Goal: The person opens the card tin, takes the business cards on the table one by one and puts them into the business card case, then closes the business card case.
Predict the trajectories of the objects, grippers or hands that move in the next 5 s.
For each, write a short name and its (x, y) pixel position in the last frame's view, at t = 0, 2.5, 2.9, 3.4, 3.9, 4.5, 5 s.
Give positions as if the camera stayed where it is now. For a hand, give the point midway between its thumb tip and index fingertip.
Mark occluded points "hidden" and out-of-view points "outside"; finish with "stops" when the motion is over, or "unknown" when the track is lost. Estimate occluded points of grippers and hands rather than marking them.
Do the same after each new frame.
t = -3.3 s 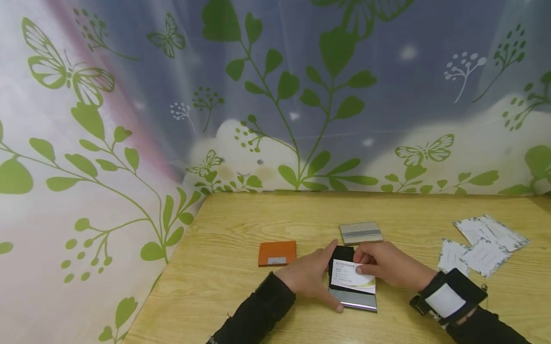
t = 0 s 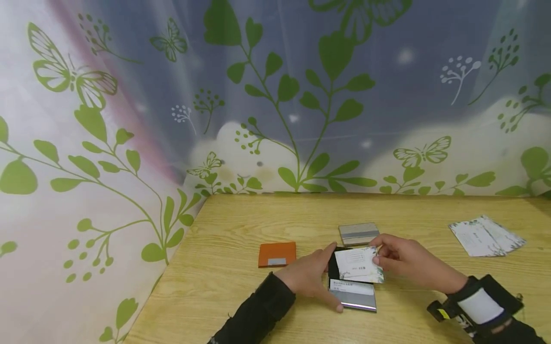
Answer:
leaf-patterned business card: (359, 266) (351, 288) (351, 288) hidden hidden hidden hidden
leaf-patterned business card: (474, 239) (466, 229) (400, 233) (350, 279) (347, 287) stops
leaf-patterned business card: hidden hidden hidden (456, 249) (456, 249) (456, 249) (437, 244)
right hand: (366, 248) (445, 245) (402, 226) (352, 269) (352, 282) (445, 238) unknown

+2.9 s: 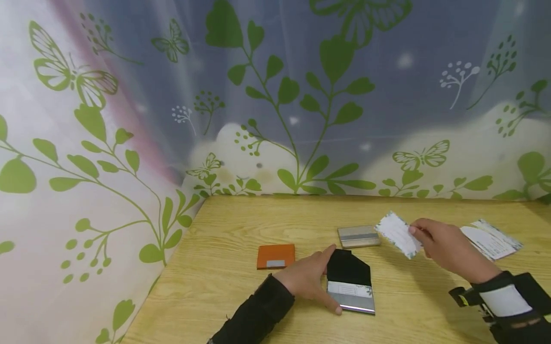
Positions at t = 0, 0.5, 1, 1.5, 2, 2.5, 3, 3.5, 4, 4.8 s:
leaf-patterned business card: (399, 235) (349, 281) (345, 289) (350, 289) (350, 289) (350, 289) (350, 289) hidden hidden hidden
leaf-patterned business card: hidden (454, 251) (454, 251) (454, 251) (436, 247) (420, 243) (407, 240) (353, 281) (348, 288) (349, 290)
right hand: (400, 229) (351, 271) (351, 284) (444, 241) unknown

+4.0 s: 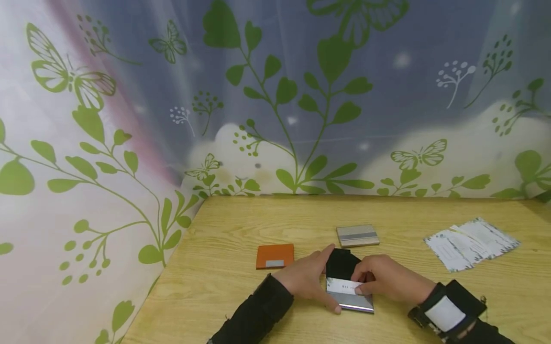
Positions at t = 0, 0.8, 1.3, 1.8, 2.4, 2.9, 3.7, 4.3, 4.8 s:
white business card with yellow swoosh: (473, 241) (473, 241) (467, 235) (463, 231) (362, 270) (348, 281) (348, 289) stops

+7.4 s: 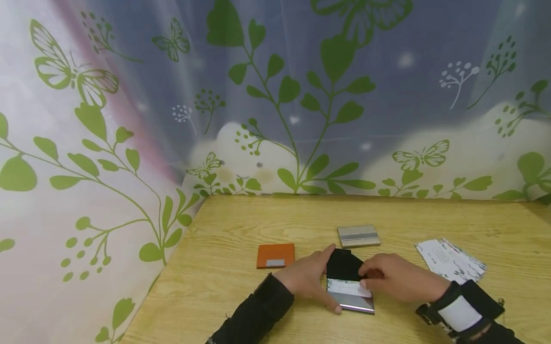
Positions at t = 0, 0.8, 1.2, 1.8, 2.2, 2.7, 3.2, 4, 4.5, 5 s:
leaf-patterned business card: (438, 258) (430, 250) (430, 254) (425, 231) (388, 246) (357, 276) (353, 276) (354, 277) (353, 278) (350, 290)
right hand: (357, 273) (426, 253) (427, 248) (423, 236) (383, 237) (351, 262) (348, 262) (349, 264) (348, 267) (346, 279)

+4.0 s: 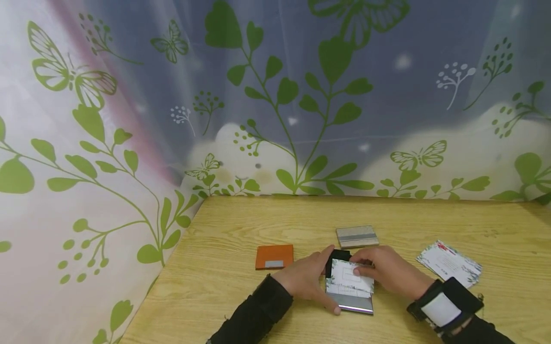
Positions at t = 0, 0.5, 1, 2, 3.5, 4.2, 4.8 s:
leaf-patterned business card: (352, 277) (351, 279) (348, 291) (346, 289) (341, 285) stops
leaf-patterned business card: (448, 265) (448, 265) (448, 265) (448, 265) (443, 256) (383, 253) (352, 279)
right hand: (347, 265) (347, 268) (344, 279) (344, 282) (438, 244) (385, 246) (353, 268)

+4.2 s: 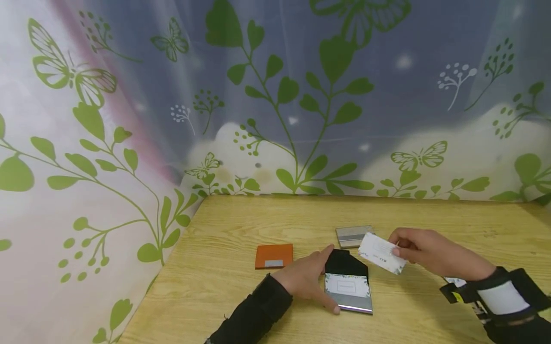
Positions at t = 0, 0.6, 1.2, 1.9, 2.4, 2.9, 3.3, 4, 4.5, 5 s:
leaf-patterned business card: (382, 253) (352, 279) (351, 279) (347, 281) (344, 288) (347, 288) (347, 288) (347, 288) hidden hidden
leaf-patterned business card: hidden (447, 263) (447, 263) (447, 263) (447, 263) (435, 259) (425, 256) (384, 246) (348, 278) (349, 278)
right hand: (384, 246) (353, 268) (350, 272) (347, 274) (345, 284) (404, 255) (417, 255) (377, 234) (349, 265) (348, 264)

